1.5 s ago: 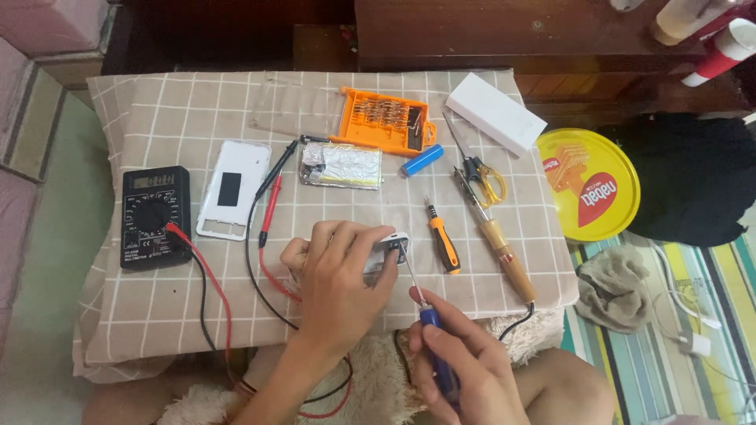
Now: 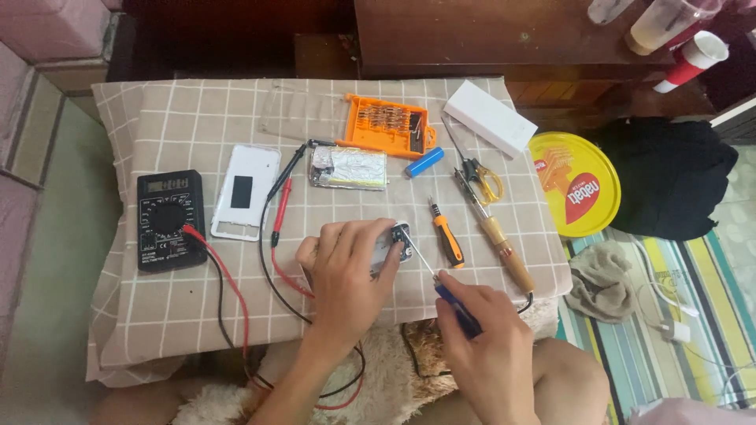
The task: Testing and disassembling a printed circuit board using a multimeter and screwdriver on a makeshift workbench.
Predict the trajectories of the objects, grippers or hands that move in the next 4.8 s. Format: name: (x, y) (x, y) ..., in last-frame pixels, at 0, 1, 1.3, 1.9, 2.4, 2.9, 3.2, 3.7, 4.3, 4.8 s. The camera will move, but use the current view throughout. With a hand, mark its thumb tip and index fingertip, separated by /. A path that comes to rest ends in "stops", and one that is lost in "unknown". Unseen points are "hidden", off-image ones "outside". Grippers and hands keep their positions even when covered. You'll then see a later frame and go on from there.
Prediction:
white power bank shell with circuit board: (366, 254) (369, 253) (370, 255) (367, 250) (368, 249) (349, 238) (341, 244) (349, 249) (343, 251) (346, 240)
blue-handled screwdriver: (446, 295) (449, 285) (491, 297) (499, 264) (484, 248) (461, 225) (463, 222) (463, 222) (487, 230) (475, 255)
left hand: (400, 244)/(391, 219) (401, 246)/(391, 258) (407, 248)/(389, 250) (405, 283)/(389, 270) (406, 289)/(407, 238) (418, 259)/(383, 226) (399, 251)/(384, 213) (405, 234)/(388, 216) (384, 257)/(386, 231) (387, 228)/(383, 206)
right hand: (441, 313)/(440, 280) (452, 305)/(432, 280) (467, 301)/(485, 268) (484, 268)/(494, 246) (475, 267)/(488, 231) (448, 249)/(455, 218) (435, 244)/(449, 234) (436, 246)/(448, 229) (469, 247)/(480, 226) (470, 269)/(475, 234)

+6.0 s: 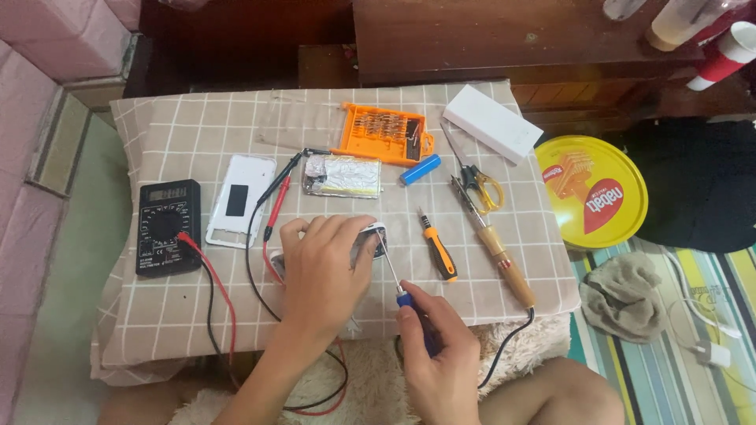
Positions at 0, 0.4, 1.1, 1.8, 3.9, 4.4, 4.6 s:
white power bank shell with circuit board: (337, 250) (340, 254) (337, 253) (335, 253) (350, 259) (349, 256) (346, 252)
blue-handled screwdriver: (406, 303) (409, 309) (411, 308) (411, 308) (471, 266) (474, 266) (480, 296)
left hand: (375, 241)/(374, 220) (377, 243)/(377, 223) (375, 240)/(375, 221) (376, 242)/(375, 224) (391, 253)/(382, 213) (394, 257)/(392, 223) (393, 245)/(392, 217)
right hand: (404, 318)/(399, 290) (416, 317)/(398, 288) (405, 321)/(403, 285) (406, 322)/(402, 287) (569, 420)/(584, 354) (468, 289)/(487, 259) (465, 322)/(478, 299)

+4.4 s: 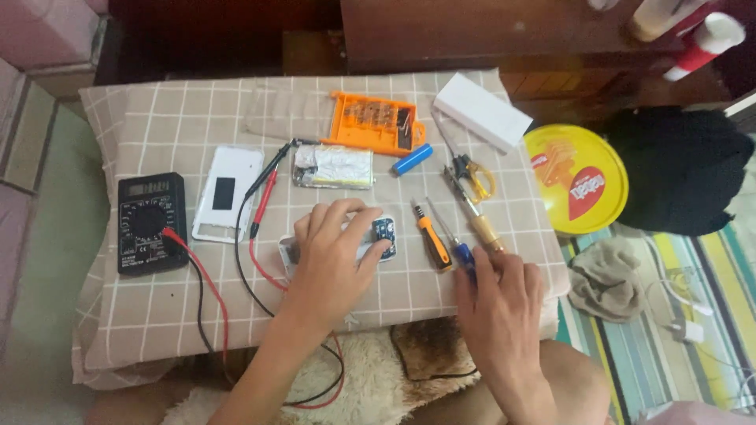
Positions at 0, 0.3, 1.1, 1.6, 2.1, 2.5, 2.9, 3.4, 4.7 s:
blue-handled screwdriver: (463, 253) (470, 281) (412, 297) (411, 295) (413, 302) (413, 303) (410, 301) (415, 300) (503, 363)
left hand: (387, 247)/(384, 214) (386, 235)/(383, 209) (382, 233)/(383, 206) (382, 232)/(381, 207) (381, 233)/(381, 209) (380, 233)/(381, 214) (379, 235)/(380, 212) (380, 235)/(378, 213) (399, 251)/(368, 247)
right hand: (458, 276)/(475, 246) (456, 307)/(467, 284) (415, 318)/(415, 305) (414, 314)/(412, 306) (426, 308)/(402, 308) (401, 319)/(417, 292) (419, 319)/(406, 292) (403, 318)/(408, 289) (487, 361)/(505, 346)

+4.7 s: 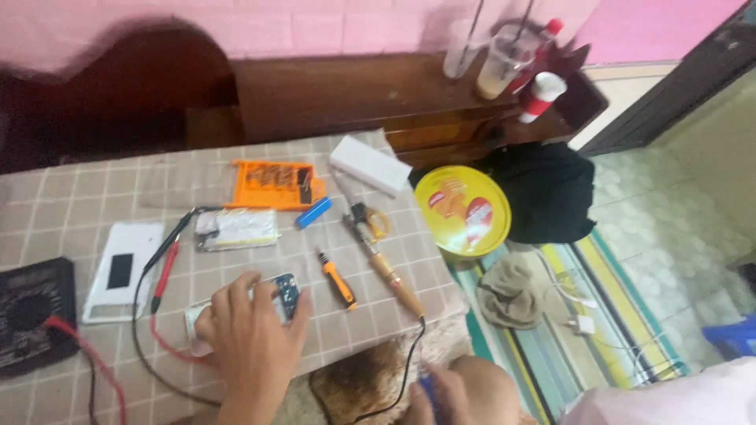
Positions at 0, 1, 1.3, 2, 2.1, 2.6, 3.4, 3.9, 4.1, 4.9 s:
white power bank shell with circuit board: (246, 313) (243, 306) (239, 301) (243, 305) (243, 303) (245, 303) (242, 310) (252, 297) (260, 306) (271, 306)
blue-handled screwdriver: (428, 387) (328, 342) (323, 343) (327, 354) (323, 352) (323, 352) (368, 279) (358, 261) stops
orange and black bit screwdriver: (334, 271) (334, 271) (334, 271) (334, 271) (334, 271) (334, 271) (334, 271) (334, 271) (334, 271) (348, 343)
left hand: (308, 295)/(278, 296) (302, 292)/(274, 293) (299, 289)/(273, 288) (295, 290)/(274, 292) (296, 290)/(275, 291) (295, 290)/(277, 296) (299, 303)/(273, 296) (292, 300)/(279, 277) (306, 318)/(282, 276) (287, 295)/(283, 271)
right hand: (415, 389)/(429, 370) (327, 361)/(325, 333) (324, 363)/(321, 334) (335, 363)/(317, 338) (324, 366)/(317, 338) (329, 366)/(320, 338) (363, 294)/(370, 268) (352, 299)/(353, 274) (336, 298)/(350, 281) (360, 372)/(360, 333)

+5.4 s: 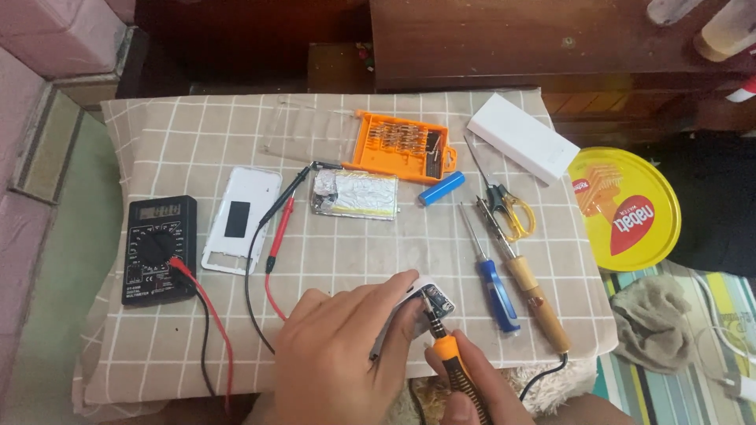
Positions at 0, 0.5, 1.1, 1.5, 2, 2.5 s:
white power bank shell with circuit board: (396, 325) (397, 323) (399, 318) (371, 293) stops
orange and black bit screwdriver: (452, 360) (454, 363) (454, 352) (469, 300) (436, 310) hidden
left hand: (412, 315)/(409, 278) (413, 315)/(412, 279) (420, 303)/(417, 272) (412, 276)/(414, 257) (428, 290)/(431, 283) (397, 264)/(401, 261)
right hand: (464, 397)/(460, 340) (466, 400)/(463, 346) (455, 387)/(463, 334) (473, 328)/(471, 294) (425, 319)/(433, 294) (415, 309)/(407, 312)

